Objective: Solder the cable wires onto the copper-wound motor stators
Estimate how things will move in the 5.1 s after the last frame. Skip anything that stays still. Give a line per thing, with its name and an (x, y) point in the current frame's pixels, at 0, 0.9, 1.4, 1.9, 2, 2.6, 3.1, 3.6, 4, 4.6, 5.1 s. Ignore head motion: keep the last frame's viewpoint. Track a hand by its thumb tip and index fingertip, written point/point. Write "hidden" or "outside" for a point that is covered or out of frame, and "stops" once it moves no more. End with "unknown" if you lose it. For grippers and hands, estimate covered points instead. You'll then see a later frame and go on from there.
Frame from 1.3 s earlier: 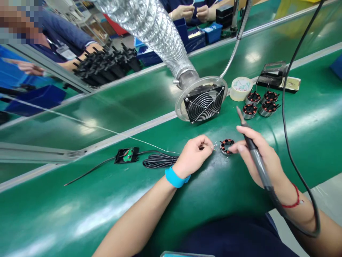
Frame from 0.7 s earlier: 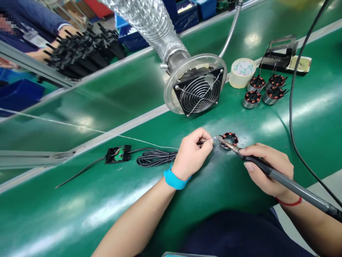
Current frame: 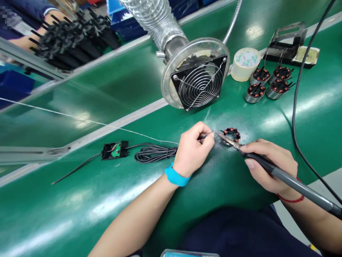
soldering iron: (275, 171) (269, 148) (236, 138) (241, 137) (236, 138) (239, 137) (235, 139) (233, 137) (269, 152) (275, 178) (273, 177)
copper-wound motor stator: (231, 137) (230, 137) (227, 137) (232, 136) (232, 136) (227, 137) (224, 138) (226, 134) stops
thin silver solder wire: (128, 131) (129, 134) (125, 131) (126, 132) (128, 133) (128, 123) (127, 129) (128, 129) (127, 128) (136, 131) (138, 133)
right hand: (246, 160)/(241, 152) (238, 137)/(233, 115) (226, 135)/(218, 121) (225, 134)/(224, 116) (223, 137)/(220, 119) (220, 138)/(221, 117) (227, 137)/(218, 118) (221, 133)/(214, 117) (242, 139)/(239, 117) (244, 165)/(240, 163) (245, 165)/(240, 161)

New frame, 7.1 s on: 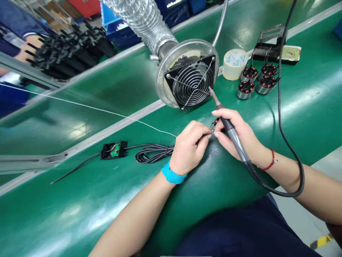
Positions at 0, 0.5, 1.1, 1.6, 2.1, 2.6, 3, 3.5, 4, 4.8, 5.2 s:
soldering iron: (232, 134) (237, 131) (232, 129) (264, 160) (260, 168) (260, 170) (254, 157) (231, 128) (226, 135) stops
thin silver solder wire: (128, 118) (126, 122) (125, 119) (130, 118) (129, 121) (131, 123) (131, 125) (126, 122) (122, 126) stops
left hand: (208, 135)/(212, 138) (207, 131)/(209, 134) (209, 133)/(207, 134) (211, 135)/(209, 137) (210, 134)/(208, 136) (209, 134)/(208, 135) (209, 134)/(208, 135) (208, 134)/(208, 136) (208, 133)/(206, 128) (207, 131)/(204, 136) (209, 133)/(205, 138)
right hand: (217, 132)/(211, 116) (225, 131)/(213, 115) (216, 127)/(209, 113) (237, 151)/(235, 138) (235, 159)/(228, 155) (234, 159)/(227, 154) (232, 149)/(225, 136) (224, 130)/(213, 118) (218, 131)/(207, 126) (219, 135)/(209, 123) (212, 135)/(206, 120)

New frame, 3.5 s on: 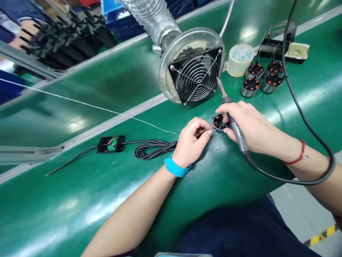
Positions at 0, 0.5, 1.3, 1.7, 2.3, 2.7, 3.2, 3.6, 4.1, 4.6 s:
soldering iron: (235, 126) (229, 133) (232, 132) (231, 131) (236, 130) (240, 126) (236, 136) (240, 129) (235, 135) (238, 131)
copper-wound motor stator: (220, 124) (219, 126) (220, 126) (221, 128) (225, 129) (228, 134) (230, 140) (231, 140) (226, 138) (227, 140)
thin silver solder wire: (127, 116) (122, 119) (124, 120) (124, 118) (122, 120) (121, 116) (125, 120) (127, 117) (122, 119) (119, 117)
left hand: (211, 131)/(210, 133) (210, 130)/(208, 125) (210, 129)/(206, 133) (212, 130)/(207, 135) (213, 131)/(209, 135) (213, 131)/(210, 138) (214, 134)/(210, 138) (213, 133)/(211, 138) (208, 129)/(208, 134) (211, 130)/(210, 136)
right hand: (227, 127)/(216, 115) (221, 129)/(210, 123) (222, 132)/(213, 120) (214, 133)/(209, 117) (221, 130)/(216, 114) (224, 127)/(217, 113) (221, 132)/(211, 125) (222, 129)/(214, 113) (224, 131)/(214, 122) (221, 133)/(215, 117)

